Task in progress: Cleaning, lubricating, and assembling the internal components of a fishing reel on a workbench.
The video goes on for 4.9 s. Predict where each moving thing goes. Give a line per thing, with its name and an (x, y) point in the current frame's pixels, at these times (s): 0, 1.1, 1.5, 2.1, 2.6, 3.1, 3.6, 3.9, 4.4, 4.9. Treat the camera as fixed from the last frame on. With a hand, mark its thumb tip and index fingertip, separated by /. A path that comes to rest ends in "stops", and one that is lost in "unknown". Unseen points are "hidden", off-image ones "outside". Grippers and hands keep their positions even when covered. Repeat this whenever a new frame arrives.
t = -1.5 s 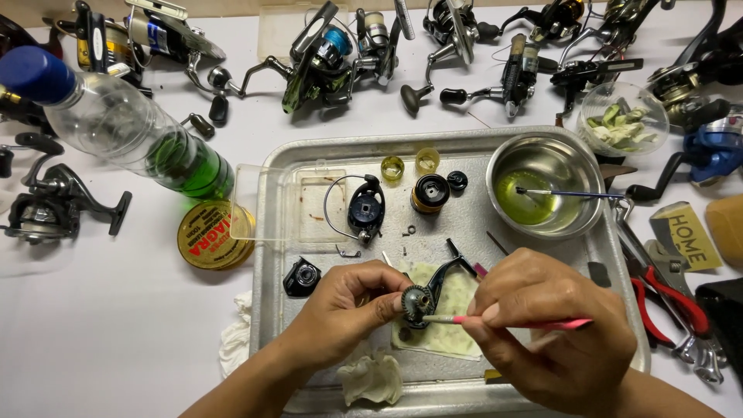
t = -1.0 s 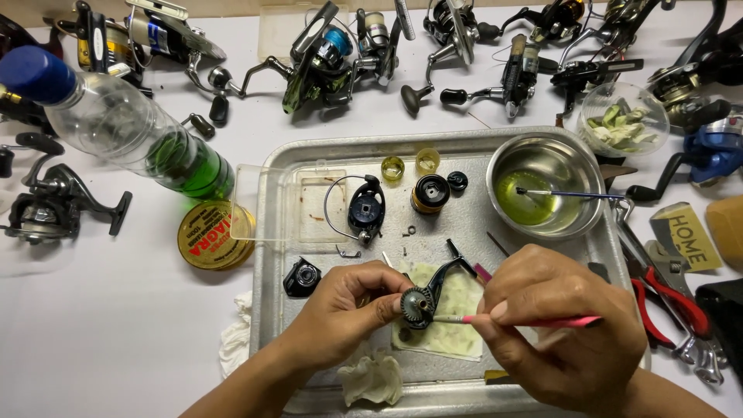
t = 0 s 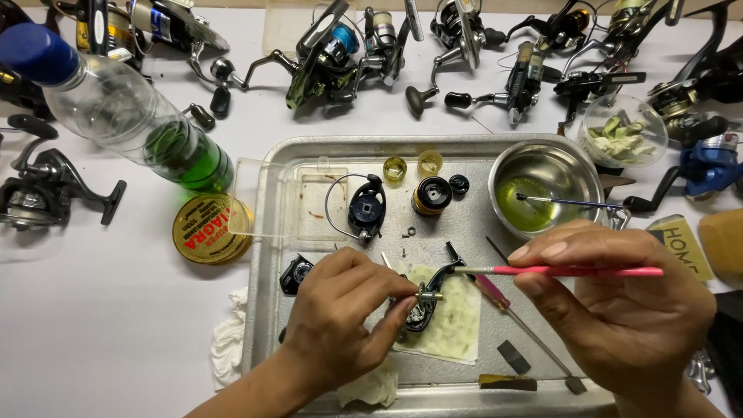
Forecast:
pink-handled paintbrush: (555, 271) (499, 312) (506, 301) (500, 315) (514, 318) (513, 320) (514, 320) (527, 305) (518, 306) (513, 306)
metal drive gear with shaft: (421, 295) (419, 298) (423, 299) (419, 301) (417, 293) (413, 291) (408, 293) (408, 298) (409, 309) (411, 316)
left hand: (416, 299)/(412, 294) (413, 292)/(408, 292) (416, 294)/(409, 294) (412, 301)/(411, 299) (405, 294)/(407, 299) stops
right hand: (520, 282)/(557, 259) (470, 310)/(487, 308) (471, 301)/(490, 298) (466, 310)/(482, 311) (482, 320)/(495, 318) (480, 322)/(500, 323) (496, 326)/(510, 331) (497, 314)/(522, 319) (500, 316)/(527, 318) (496, 318)/(508, 315)

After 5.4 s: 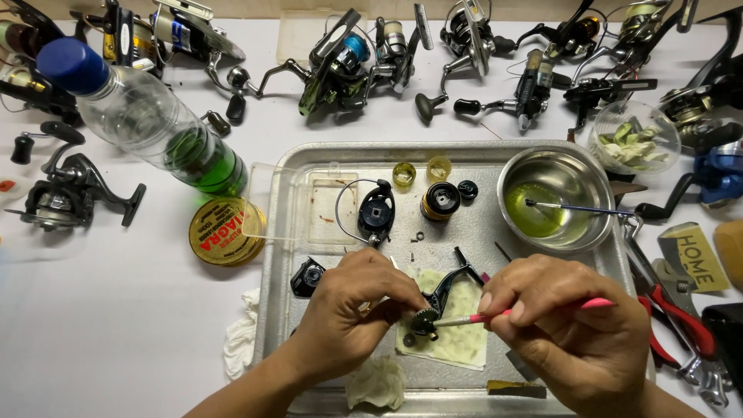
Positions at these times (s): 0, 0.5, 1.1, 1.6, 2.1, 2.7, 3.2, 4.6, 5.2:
pink-handled paintbrush: (520, 313) (524, 317) (520, 299) (579, 256) (441, 150) (426, 160) (542, 267) (519, 326) (528, 340)
metal drive gear with shaft: (425, 320) (427, 320) (431, 310) (430, 302) (420, 288) (416, 281) (429, 293) (430, 303) (417, 297)
left hand: (409, 301)/(422, 309) (412, 302)/(424, 307) (421, 305)/(424, 305) (418, 301)/(420, 299) (407, 291)/(410, 286) (403, 285)/(408, 279) (418, 298)/(418, 289) (418, 303)/(418, 303) (411, 295)/(417, 296)
right hand: (502, 327)/(515, 322) (503, 332)/(518, 324) (501, 311)/(511, 299) (550, 268)/(559, 256) (424, 156)/(428, 147) (416, 163)/(414, 157) (514, 277)/(533, 257) (484, 326)/(510, 318) (489, 344)/(517, 337)

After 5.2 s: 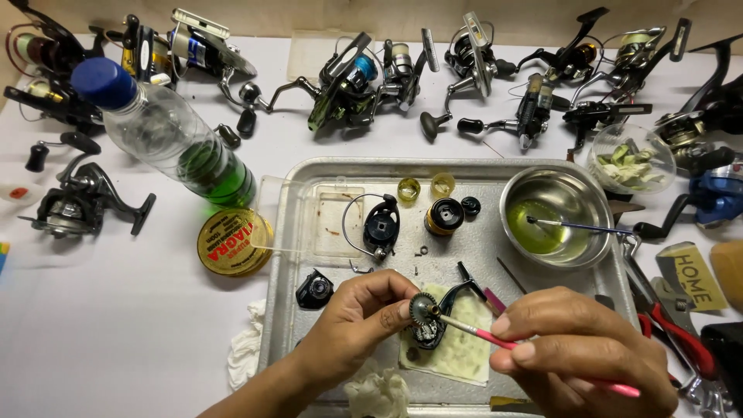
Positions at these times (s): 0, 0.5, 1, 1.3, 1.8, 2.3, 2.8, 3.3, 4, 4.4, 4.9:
pink-handled paintbrush: (532, 352) (537, 356) (526, 358) (535, 336) (535, 328) (518, 329) (531, 340) (525, 322) (522, 315) (577, 227) (371, 157)
metal drive gear with shaft: (423, 309) (419, 322) (415, 317) (413, 314) (416, 297) (416, 299) (419, 314) (424, 330) (426, 327) (440, 326) (432, 345)
left hand: (416, 307)/(422, 308) (416, 316)/(422, 318) (415, 313)/(419, 314) (414, 313)/(420, 311) (409, 300)/(417, 303) (410, 301)/(417, 304) (412, 311)/(420, 309) (418, 317)/(423, 319) (417, 311)/(422, 314) (422, 318)/(430, 316) (418, 331)/(423, 329)
right hand: (494, 356)/(521, 349) (503, 365)/(530, 358) (495, 368)/(519, 361) (509, 341)/(535, 337) (508, 326)/(532, 327) (486, 332)/(512, 327) (510, 347)/(534, 336) (508, 333)/(532, 322) (512, 323)/(532, 317) (567, 239)/(573, 177) (366, 177)/(362, 161)

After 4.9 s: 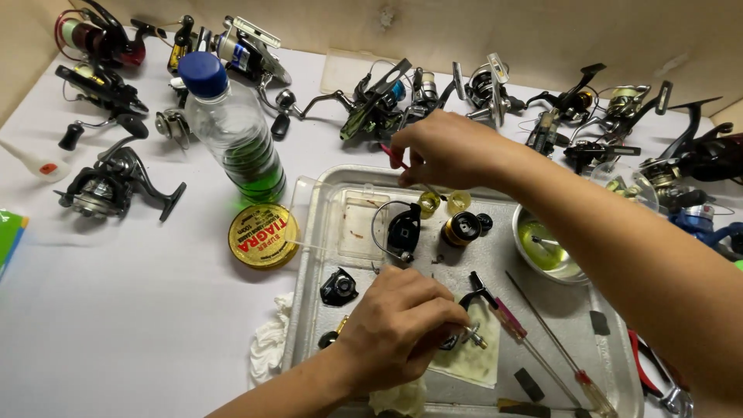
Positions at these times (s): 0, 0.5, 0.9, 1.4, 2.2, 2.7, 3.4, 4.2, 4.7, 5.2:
pink-handled paintbrush: (404, 168) (383, 177) (394, 194) stops
metal drive gear with shaft: (471, 334) (466, 326) (459, 307) (452, 294) (459, 294) (466, 303) (489, 343) (466, 297) (471, 302) (476, 307)
black fishing reel body: (453, 333) (453, 333) (453, 333) (453, 333) (446, 328) (459, 319) (463, 288) (459, 312) (473, 323) (476, 323)
left hand: (458, 322)/(463, 320) (452, 316)/(456, 312) (446, 303)/(447, 294) (442, 294)/(444, 288) (450, 285)/(446, 285) (450, 285)/(459, 296) (487, 334)/(472, 335) (456, 288)/(453, 290) (494, 313)/(478, 303) (503, 313)/(481, 300)
right hand: (402, 186)/(397, 171) (384, 200)/(386, 186) (391, 184)/(391, 173) (515, 254)/(503, 255) (481, 311)/(471, 295) (493, 309)/(488, 296) (499, 291)/(500, 276) (495, 308)/(494, 297) (495, 324)/(494, 310) (498, 326)/(496, 311)

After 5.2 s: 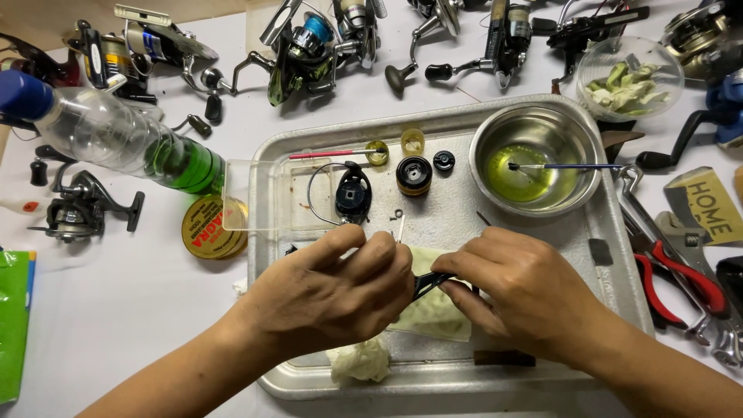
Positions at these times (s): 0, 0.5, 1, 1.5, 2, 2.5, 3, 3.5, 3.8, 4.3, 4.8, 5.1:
metal drive gear with shaft: (398, 272) (409, 275) (428, 287) (427, 286) (424, 273) (422, 273) (421, 271) (422, 273) (437, 278) (424, 282) stops
black fishing reel body: (418, 284) (402, 283) (413, 292) (413, 285) (409, 285) (403, 282) (394, 276) (397, 284) (398, 286) (407, 290) (403, 288) (401, 287)
left hand: (406, 281)/(394, 267) (336, 243)/(338, 226) (413, 265)/(436, 263) (413, 273)/(413, 274) (408, 281)/(403, 273) (405, 276)/(404, 273) (411, 288)/(392, 270) (401, 279)/(400, 269) (393, 276)/(398, 280) (399, 280)/(402, 276) (404, 283)/(405, 279) (409, 284)/(403, 278)
right hand: (442, 285)/(438, 268) (449, 278)/(445, 255) (462, 270)/(452, 251) (439, 293)/(447, 270) (429, 279)/(432, 269) (424, 277)/(428, 267) (424, 275)/(433, 269) (427, 277)/(431, 267) (441, 283)/(446, 269) (426, 286)/(433, 278) stops

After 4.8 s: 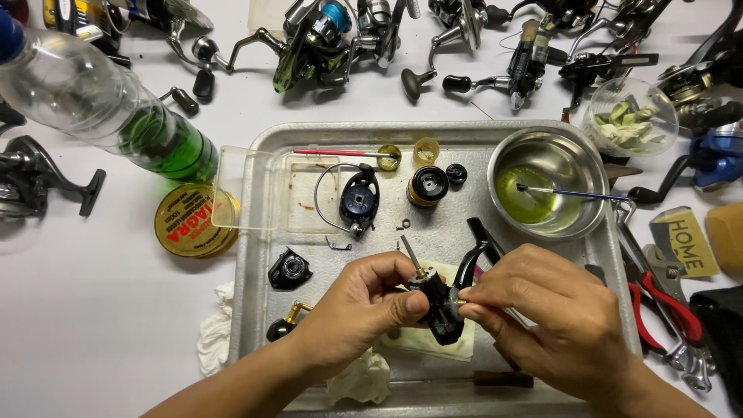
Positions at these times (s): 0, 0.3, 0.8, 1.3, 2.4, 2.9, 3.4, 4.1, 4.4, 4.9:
left hand: (426, 300)/(419, 294) (428, 301)/(416, 293) (419, 298)/(415, 296) (411, 287)/(427, 282) (427, 307)/(416, 294) (425, 304)/(419, 298) (420, 293)/(424, 301) (423, 300)/(425, 294) (427, 307)/(419, 296) (420, 298)/(421, 284)
right hand: (460, 306)/(465, 297) (460, 305)/(460, 294) (458, 306)/(455, 297) (444, 303)/(454, 291) (450, 307)/(457, 296) (451, 309)/(455, 298) (458, 310)/(454, 301) (452, 310)/(461, 298) (447, 310)/(458, 302) (447, 305)/(454, 291)

